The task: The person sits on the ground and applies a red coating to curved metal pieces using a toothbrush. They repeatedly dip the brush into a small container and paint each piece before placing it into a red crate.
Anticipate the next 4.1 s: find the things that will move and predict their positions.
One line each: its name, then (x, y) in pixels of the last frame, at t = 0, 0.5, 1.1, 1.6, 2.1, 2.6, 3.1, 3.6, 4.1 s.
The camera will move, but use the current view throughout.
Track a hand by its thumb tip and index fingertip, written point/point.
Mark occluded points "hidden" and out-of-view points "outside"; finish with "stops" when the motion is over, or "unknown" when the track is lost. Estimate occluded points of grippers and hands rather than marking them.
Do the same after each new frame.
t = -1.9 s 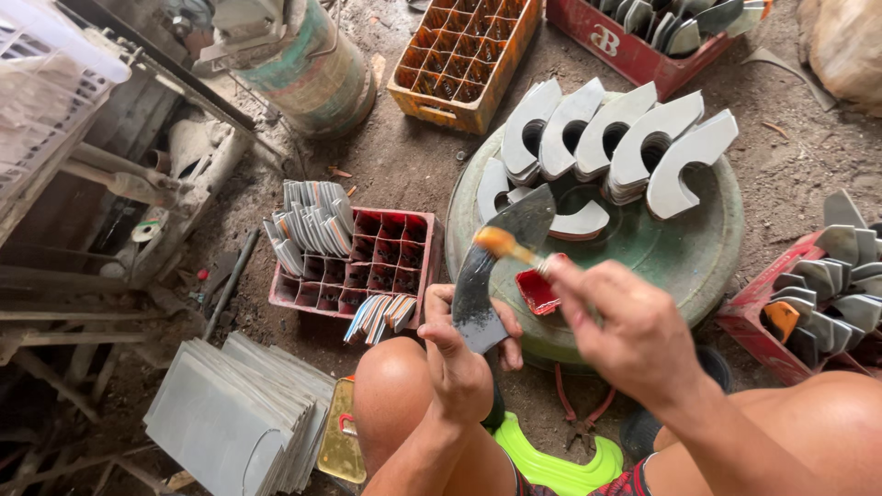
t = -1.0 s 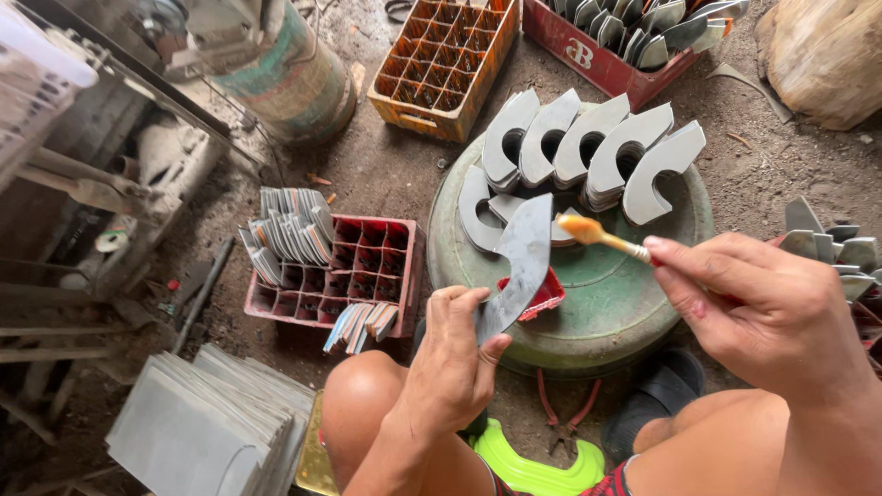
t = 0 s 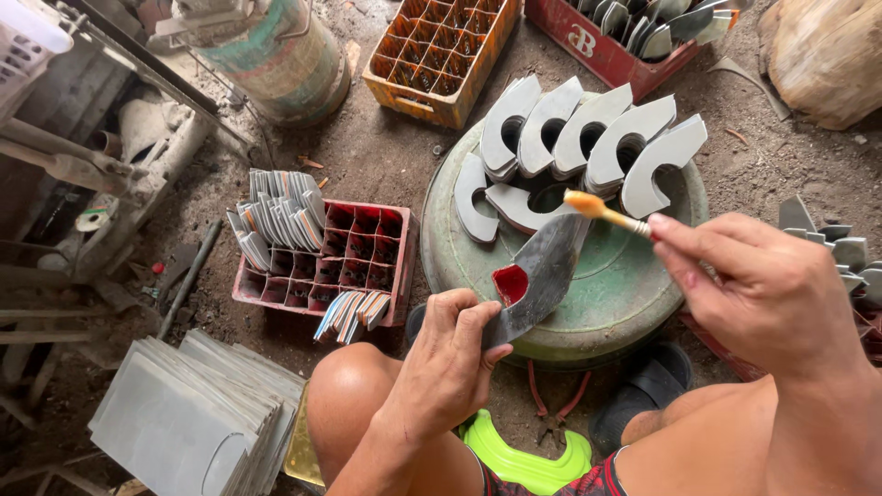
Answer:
red and white toothbrush with orange bristles: (648, 230) (638, 274) (583, 282) (590, 283) (569, 290) (522, 324) (554, 295) (631, 247) (574, 319)
dark curved metal piece: (547, 271) (548, 281) (540, 280) (536, 276) (509, 250) (500, 245) (488, 240) (509, 251) (528, 314)
left hand: (503, 345)/(491, 301) (504, 347)/(492, 302) (501, 344)/(492, 300) (504, 346)/(487, 297) (485, 324)/(442, 274) (483, 323)/(430, 263) (478, 318)/(420, 263) (485, 326)/(438, 266) (527, 362)/(444, 252)
right hand: (663, 261)/(654, 231) (663, 290)/(648, 258) (607, 308)/(591, 275) (603, 306)/(590, 273) (581, 319)/(568, 290) (558, 337)/(538, 307) (576, 323)/(560, 294) (615, 276)/(622, 236) (567, 351)/(571, 319)

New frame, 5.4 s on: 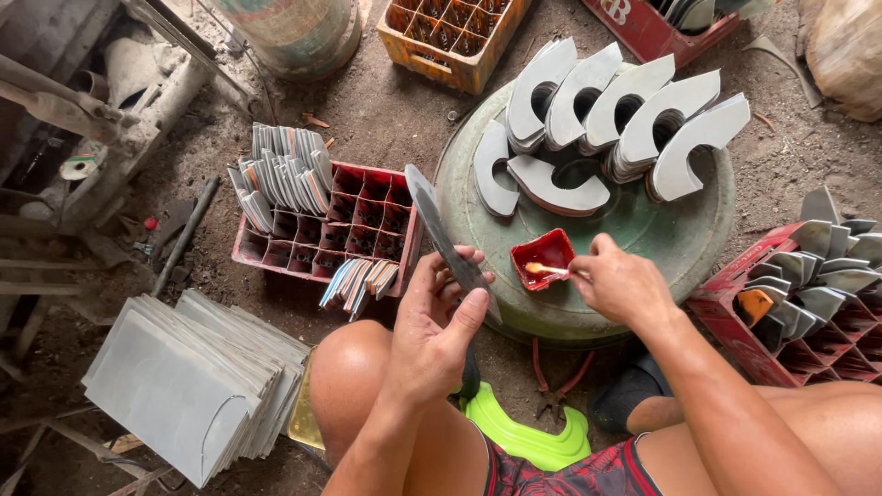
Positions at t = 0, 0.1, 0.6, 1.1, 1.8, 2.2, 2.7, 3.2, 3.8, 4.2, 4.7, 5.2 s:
red and white toothbrush with orange bristles: (569, 274) (581, 258) (568, 301) (583, 277) (626, 233) (595, 266) (664, 258) (681, 235) (667, 258) (674, 239) (667, 296) outside
dark curved metal piece: (444, 241) (439, 242) (447, 251) (512, 293) (508, 297) (495, 292) (538, 270) (563, 281) (566, 283) (567, 292) (572, 285) (660, 302)
left hand: (482, 297)/(468, 253) (478, 297)/(464, 253) (475, 295)/(471, 258) (519, 342)/(545, 299) (529, 363)/(553, 311) (523, 359)/(545, 306) (501, 316)/(512, 268) (510, 322)/(525, 277) (499, 320)/(530, 278) (496, 323)/(535, 286) (524, 322)/(544, 280) (664, 349)/(701, 305)
right hand: (572, 275)/(572, 266) (583, 267)/(585, 261) (573, 292)/(572, 295) (610, 293)/(598, 270) (627, 265)/(628, 230) (612, 284)/(611, 247) (686, 283)/(681, 249) (700, 268)/(696, 235) (690, 286)/(679, 254) (693, 274)/(687, 243) (698, 317)/(679, 287) outside

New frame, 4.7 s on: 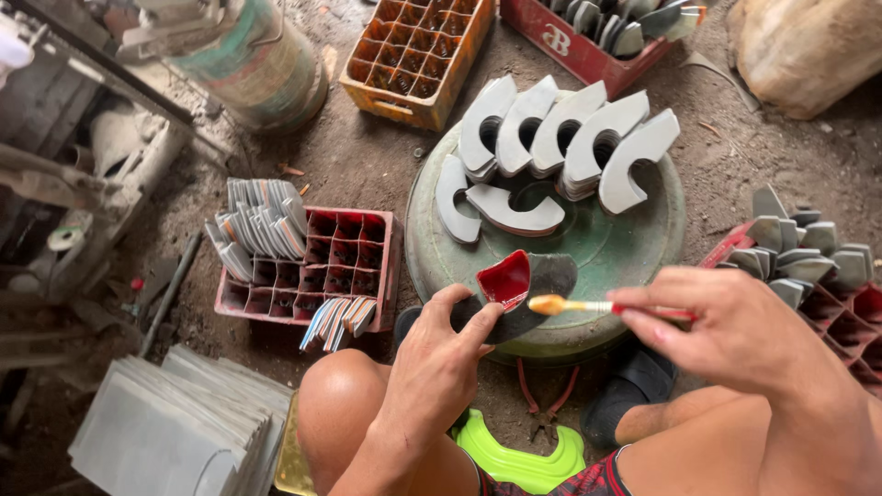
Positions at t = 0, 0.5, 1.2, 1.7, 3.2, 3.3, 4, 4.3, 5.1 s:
red and white toothbrush with orange bristles: (609, 306) outside outside outside hidden hidden (524, 235) (571, 262) (680, 210)
dark curved metal piece: (533, 303) (627, 312) (810, 256) (815, 263) (829, 290) stops
thin stack of light gray curved metal pieces: (446, 198) (446, 198) hidden hidden (418, 185) (418, 186) (462, 285) (484, 316) (443, 274)
single gray curved metal piece: hidden hidden hidden hidden hidden hidden (480, 286) (524, 342) (570, 299)
left hand: (484, 344)/(495, 303) (616, 357)/(645, 311) (864, 308)/(852, 257) (856, 296)/(854, 281) (424, 202)/(395, 201) (420, 203)/(394, 201) (468, 334)/(435, 332) (449, 341)/(463, 342) (409, 280)/(430, 282)
right hand: (639, 323)/(618, 296) outside outside outside unknown

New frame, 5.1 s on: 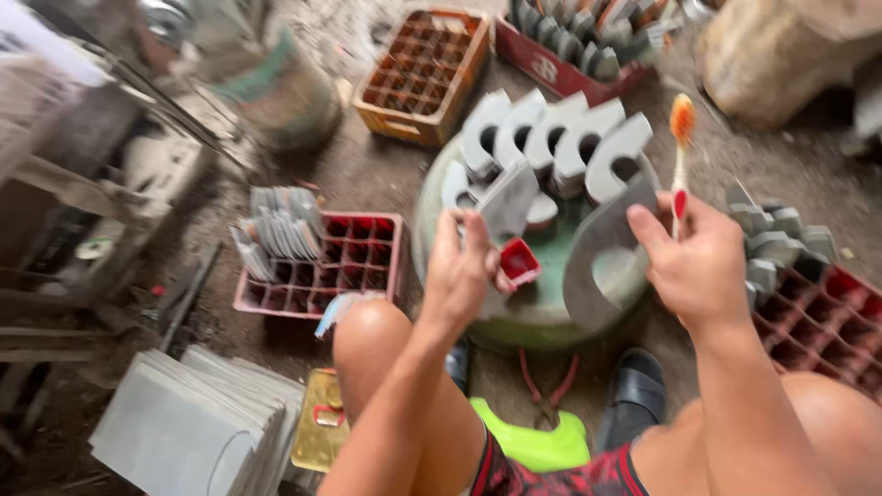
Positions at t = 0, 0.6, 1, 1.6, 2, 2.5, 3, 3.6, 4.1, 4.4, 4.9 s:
red and white toothbrush with orange bristles: (679, 172) (635, 216) (594, 211) (582, 243) (551, 267) (547, 262) (542, 281) (580, 217) (627, 179) (607, 196) (647, 181)
thin stack of light gray curved metal pieces: (496, 214) (529, 237) (553, 252) (491, 227) (465, 186) (455, 195) (460, 204) (529, 223) (532, 222) (527, 226) (526, 227)
single gray curved metal piece: (593, 245) (588, 271) stops
left hand: (470, 218)/(482, 227) (509, 263)/(514, 263) (553, 295)/(547, 274) (497, 278)/(487, 253) (477, 224)/(463, 209) (471, 233)/(451, 209) (473, 241)/(451, 202) (519, 271)/(525, 227) (517, 282)/(523, 227) (515, 285)/(520, 228) (506, 288)/(517, 232)
right hand: (640, 219)/(642, 220) (610, 235)/(605, 225) (557, 248)/(554, 210) (585, 250)/(584, 237) (561, 270)/(553, 267) (563, 269)/(556, 264) (561, 278)/(553, 285) (601, 241)/(593, 214) (628, 219)/(624, 188) (624, 228)/(615, 196) (653, 211)/(651, 181)

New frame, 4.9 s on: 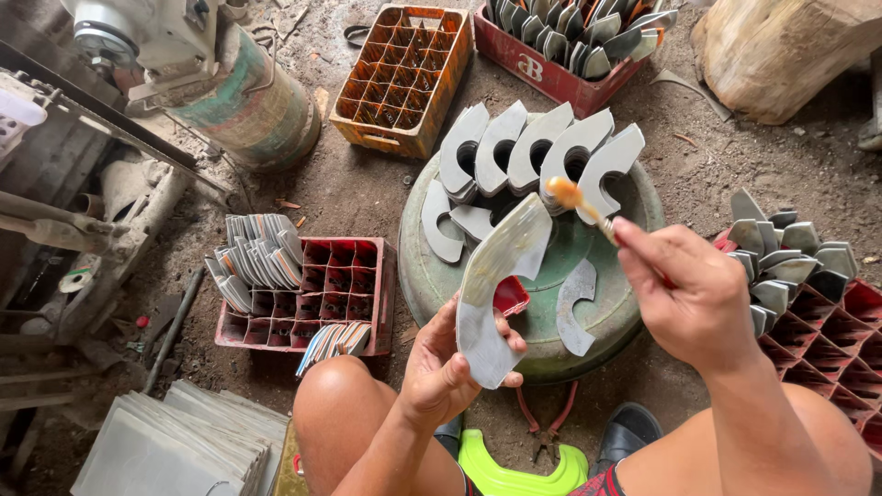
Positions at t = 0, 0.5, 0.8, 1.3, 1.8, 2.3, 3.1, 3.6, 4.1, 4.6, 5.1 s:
red and white toothbrush with orange bristles: (608, 227) (578, 265) (582, 254) (540, 330) (568, 274) (603, 236) (572, 284) (567, 318) (582, 278) (598, 275) (594, 298)
thin stack of light gray curved metal pieces: (481, 285) (475, 282) (482, 285) (496, 286) (492, 289) (489, 277) (517, 285) (521, 286) (524, 289) (520, 292) (531, 291)
left hand: (461, 359)/(473, 289) (455, 354)/(468, 285) (462, 351)/(477, 284) (466, 348)/(485, 282) (463, 349)/(488, 281) (467, 348)/(479, 278) (477, 345)/(483, 305) (482, 349)/(488, 311) (483, 354)/(489, 313) (483, 354)/(488, 314) (486, 354)/(478, 325)
right hand: (618, 259)/(611, 228) (615, 297)/(592, 271) (602, 292)/(585, 263) (587, 340)/(552, 318) (593, 311)/(571, 286) (610, 273)/(600, 240) (601, 310)/(580, 289) (607, 327)/(576, 301) (612, 304)/(591, 282) (627, 297)/(606, 269) (631, 309)/(609, 285)

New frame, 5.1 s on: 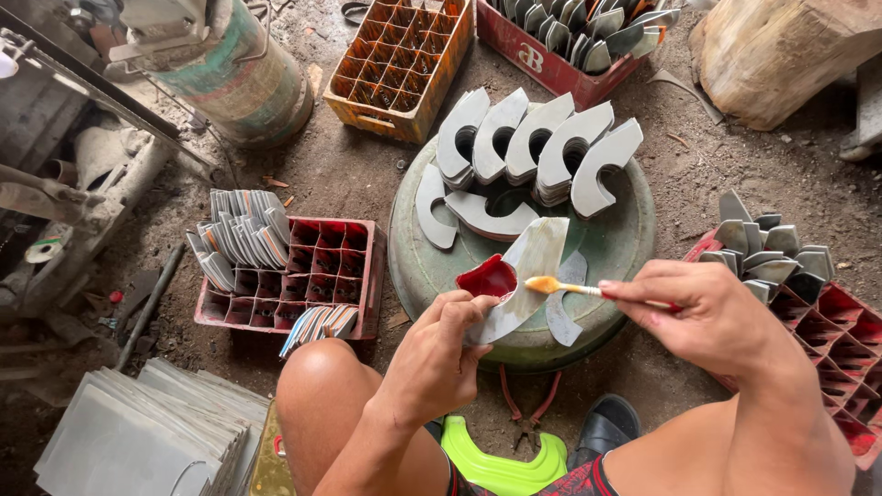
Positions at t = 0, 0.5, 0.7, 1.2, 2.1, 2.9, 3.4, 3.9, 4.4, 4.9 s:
red and white toothbrush with orange bristles: (593, 291) (579, 258) (571, 269) (569, 262) (595, 258) (549, 290) (539, 318) (586, 302) (585, 276) (502, 295)
thin stack of light gray curved metal pieces: (531, 281) (525, 278) (522, 276) (521, 276) (522, 279) (494, 254) (500, 259) (530, 299) (518, 273) (353, 256)
left hand: (482, 343)/(477, 314) (481, 341)/(490, 299) (479, 340)/(487, 295) (473, 337)/(487, 311) (477, 344)/(485, 305) (483, 325)/(450, 288) (484, 330)/(456, 291) (483, 362)/(479, 312) (522, 367)/(487, 276) (403, 298)/(386, 263)
right hand: (629, 302)/(608, 278) (597, 288)/(583, 265) (597, 294)/(578, 269) (590, 293)/(573, 268) (613, 280)/(600, 255) (570, 324)/(547, 299) (566, 323)/(556, 301) (567, 332)/(581, 304) (529, 335)/(551, 328) (512, 299)/(510, 287)

